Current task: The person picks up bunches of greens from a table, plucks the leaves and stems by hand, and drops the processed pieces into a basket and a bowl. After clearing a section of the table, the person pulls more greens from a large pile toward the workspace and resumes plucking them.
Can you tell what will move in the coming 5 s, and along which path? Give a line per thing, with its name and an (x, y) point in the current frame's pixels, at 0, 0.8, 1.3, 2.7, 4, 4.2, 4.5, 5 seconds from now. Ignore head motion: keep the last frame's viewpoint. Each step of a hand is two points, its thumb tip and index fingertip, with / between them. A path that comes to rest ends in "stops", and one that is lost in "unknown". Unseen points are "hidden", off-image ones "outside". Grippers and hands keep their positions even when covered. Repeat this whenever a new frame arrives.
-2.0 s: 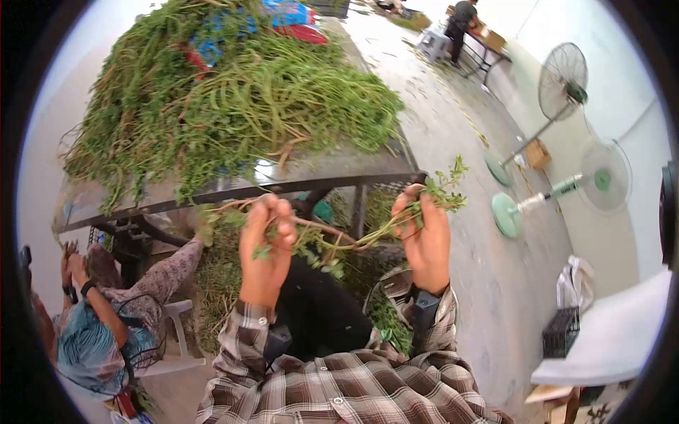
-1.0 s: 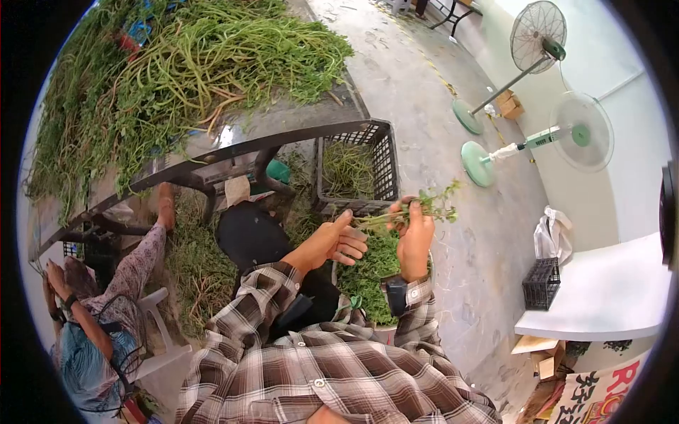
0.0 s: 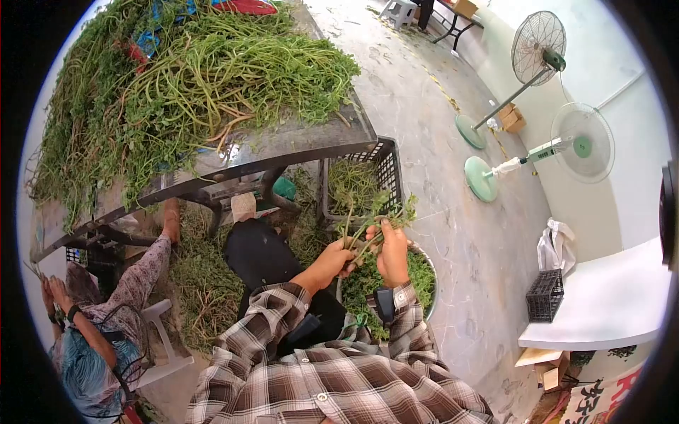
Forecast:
branching leafy stalk with a reddish-brown base: (367, 229) (352, 225) (354, 223) (360, 235) (359, 231) (364, 230) (364, 231) (374, 239)
left hand: (354, 256)/(361, 251) (344, 235)/(344, 233) (351, 240)/(351, 239) (353, 252)/(349, 261) (350, 240)/(350, 250) (356, 246)/(356, 253) (359, 247)/(359, 254) (366, 256)/(362, 268)
right hand: (387, 220)/(378, 221) (355, 238)/(357, 240) (366, 232)/(369, 240) (429, 260)/(426, 260) (373, 230)/(372, 236) (369, 232)/(366, 232) (368, 233)/(365, 234) (390, 230)/(386, 233)

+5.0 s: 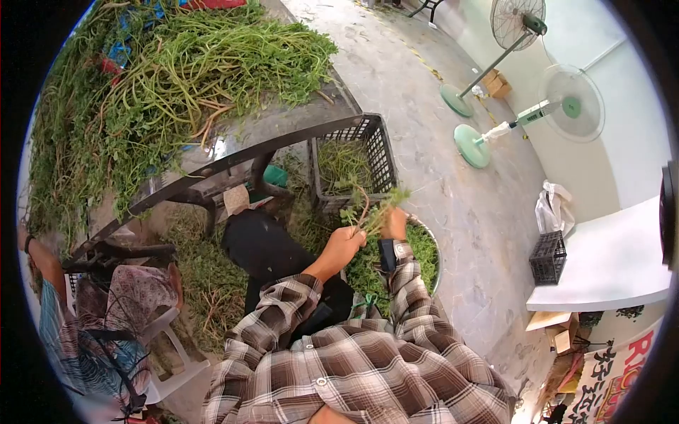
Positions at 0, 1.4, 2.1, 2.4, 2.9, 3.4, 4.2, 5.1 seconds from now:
branching leafy stalk with a reddish-brown base: (370, 214) (356, 204) (357, 212) (360, 212) stops
left hand: (364, 232)/(362, 244) (354, 225)/(354, 234) (354, 224)/(351, 238) (356, 227)/(355, 234) (354, 223)/(353, 238) (363, 234)/(354, 247) (362, 231)/(354, 238) (360, 238)/(354, 238)
right hand: (385, 204)/(383, 207) (367, 216)/(368, 211) (358, 221)/(359, 213) (360, 218)/(357, 217) (361, 216)/(359, 217) (389, 204)/(391, 209) (438, 228)/(441, 221) (362, 223)/(366, 220)

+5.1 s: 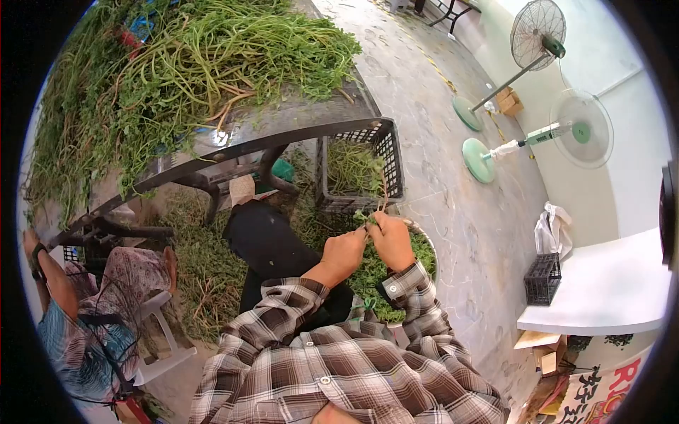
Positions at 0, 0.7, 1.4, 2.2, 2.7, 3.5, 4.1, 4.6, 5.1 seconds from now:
left hand: (366, 240)/(360, 239) (366, 227)/(361, 237) (360, 226)/(362, 231) (354, 219)/(354, 227) (353, 219)/(356, 229) (356, 220)/(361, 223) (356, 222)/(354, 234) (356, 219)/(358, 231) (357, 223)/(356, 226)
right hand: (371, 226)/(374, 222) (407, 246)/(404, 242) (368, 225)/(363, 225) (404, 215)/(395, 214) (394, 220)/(384, 218) (373, 219)/(378, 199) (367, 217)/(370, 213) (433, 234)/(434, 236) (369, 215)/(365, 217)

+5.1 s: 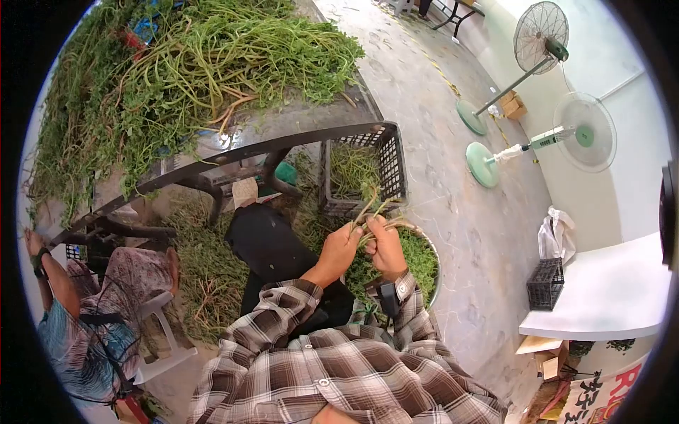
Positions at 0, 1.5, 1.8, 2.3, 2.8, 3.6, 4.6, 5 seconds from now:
left hand: (358, 227)/(357, 230) (355, 221)/(357, 232) (361, 228)/(359, 236) (358, 224)/(360, 235) (360, 223)/(360, 237) (363, 232)/(359, 248) (365, 226)/(365, 239) (363, 228)/(362, 241)
right hand: (370, 219)/(367, 222) (388, 217)/(373, 222) (378, 212)/(367, 216) (368, 216)/(364, 223) (374, 212)/(360, 208) (435, 222)/(429, 225) (406, 215)/(401, 222) (471, 213)/(462, 219)

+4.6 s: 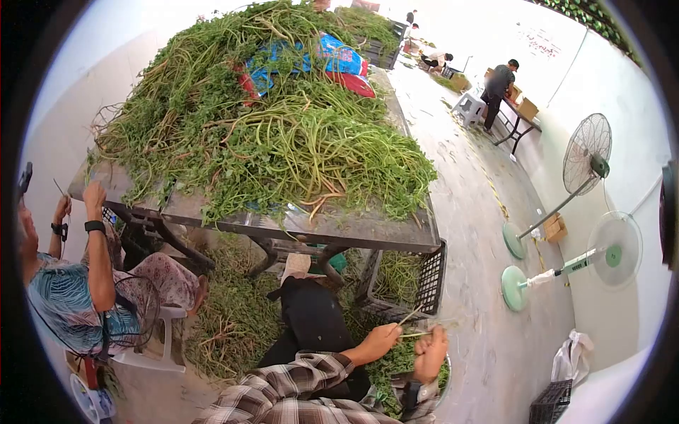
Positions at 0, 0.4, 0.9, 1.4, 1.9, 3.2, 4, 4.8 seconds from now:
branching leafy stalk with a reddish-brown base: (410, 326) (412, 323) (410, 323) (415, 330) (431, 336) (422, 327) (395, 329) hidden
left hand: (401, 328)/(397, 338) (399, 329)/(394, 340) (398, 327)/(394, 337) (402, 339)/(396, 346) (405, 345)/(399, 347) (400, 334)/(402, 318) (392, 331)/(396, 331) (391, 335)/(394, 333)
right hand: (438, 326)/(431, 331) (492, 332)/(483, 336) (424, 325)/(415, 332) (406, 333)/(401, 333) (452, 328)/(446, 331) (432, 322)/(424, 321) (430, 354)/(423, 357) (444, 270)/(440, 268)

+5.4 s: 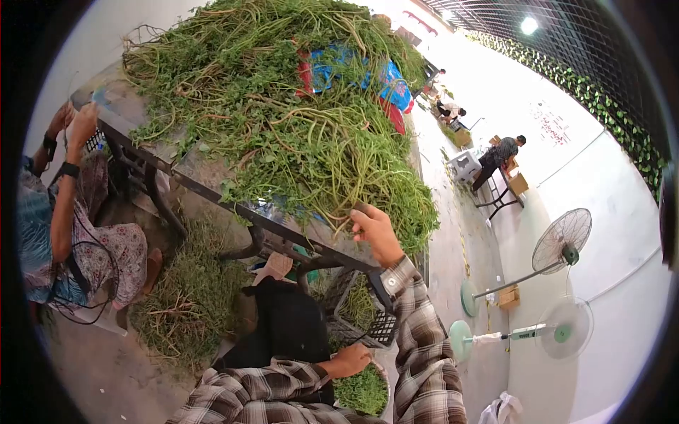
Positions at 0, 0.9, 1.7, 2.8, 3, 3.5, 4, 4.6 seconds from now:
bushy bunch of light green stems: (366, 185) (439, 113) (487, 222) (378, 332) (386, 333) (387, 340) (384, 337) (383, 343)
left hand: (370, 358)/(368, 357) (372, 362)/(368, 363) (378, 349)/(377, 363) (379, 345)/(381, 350) (382, 351)/(383, 357) (380, 357)/(376, 361) (373, 358)/(371, 353) (376, 362)/(368, 360)
right hand: (355, 212)/(350, 209) (466, 125)/(465, 125) (504, 251)/(498, 246) (371, 370)/(371, 365) (395, 366)/(386, 364) (400, 351)/(400, 343) (384, 347)/(389, 350) (392, 345)/(392, 342)

